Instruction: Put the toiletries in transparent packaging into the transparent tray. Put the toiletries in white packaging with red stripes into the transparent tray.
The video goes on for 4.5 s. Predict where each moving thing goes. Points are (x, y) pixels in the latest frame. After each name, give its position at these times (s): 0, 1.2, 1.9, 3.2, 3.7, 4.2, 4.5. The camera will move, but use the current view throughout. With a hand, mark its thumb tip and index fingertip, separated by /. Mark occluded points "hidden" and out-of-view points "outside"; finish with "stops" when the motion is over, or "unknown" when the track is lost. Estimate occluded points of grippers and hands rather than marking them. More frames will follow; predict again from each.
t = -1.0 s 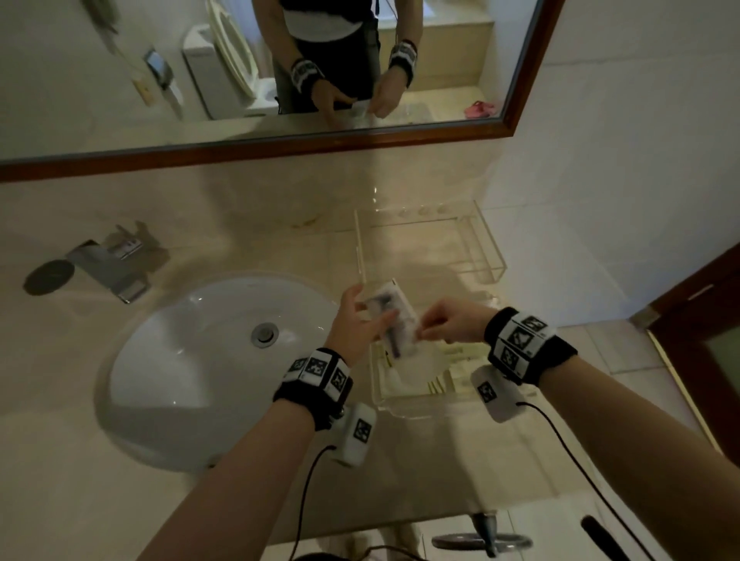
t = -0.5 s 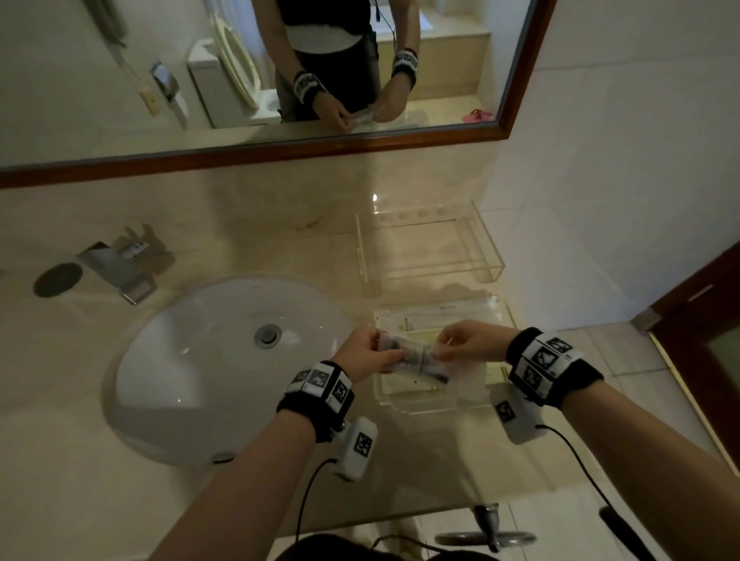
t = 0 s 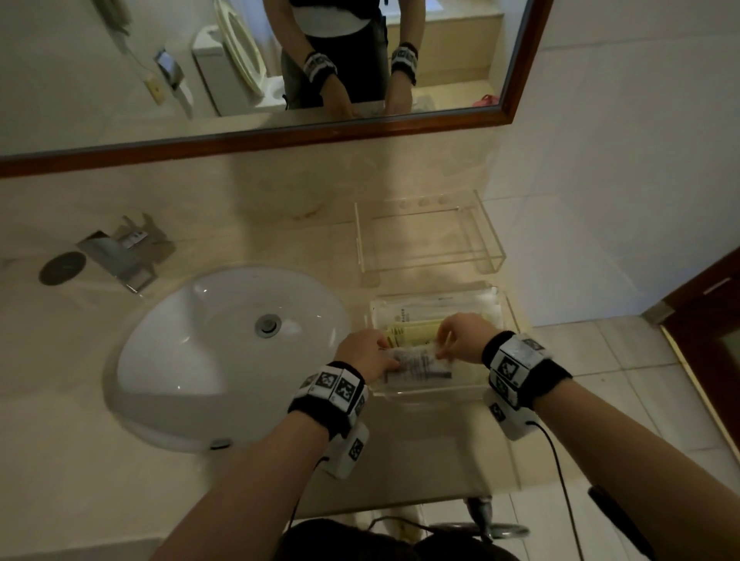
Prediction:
white toiletry packet with red stripe: hidden outside outside (190, 322) (429, 305) (473, 323) (477, 318)
left hand: (404, 360)/(388, 349) (373, 342)/(370, 345) outside (145, 318)/(164, 326) (415, 332)/(401, 312) (426, 360)/(420, 327) (420, 340)/(414, 321)
right hand: (434, 356)/(440, 347) (406, 342)/(414, 341) outside (189, 320)/(197, 321) (444, 300)/(444, 300) (490, 318)/(488, 309) (496, 315)/(493, 307)

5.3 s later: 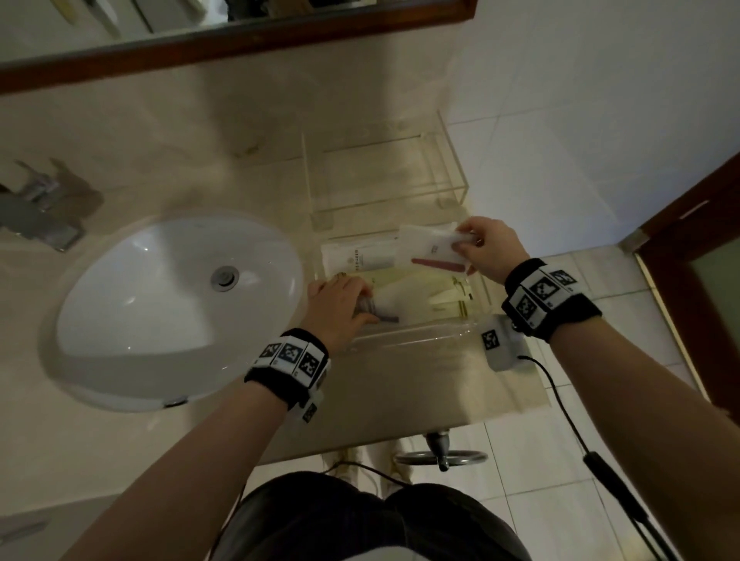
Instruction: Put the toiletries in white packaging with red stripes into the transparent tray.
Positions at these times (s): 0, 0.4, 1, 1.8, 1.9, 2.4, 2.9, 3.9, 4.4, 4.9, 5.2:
white toiletry packet with red stripe: (434, 250) (429, 297) (430, 301) (404, 306) stops
transparent tray: (401, 288) (401, 288) (401, 288) (401, 288) (401, 288) (401, 288) (401, 288) (399, 284) (399, 258) (394, 234) (388, 213)
left hand: (379, 312)/(368, 292) (379, 304)/(381, 275) (333, 273)/(329, 261) (378, 294)/(373, 283) (384, 289)/(361, 253) (379, 310)/(368, 256) (367, 298)/(376, 274) (323, 294)/(317, 304) (326, 264)/(323, 280) (323, 240)/(322, 259) (366, 253)/(332, 248)
right hand: (456, 246)/(456, 233) (440, 292)/(440, 269) (447, 245)/(446, 246) (412, 304)/(406, 271) (408, 300)/(407, 243) (417, 318)/(407, 251) (421, 315)/(407, 275) (482, 288)/(483, 290) (480, 251)/(483, 254) (471, 224)/(474, 231) (433, 255)/(461, 219)

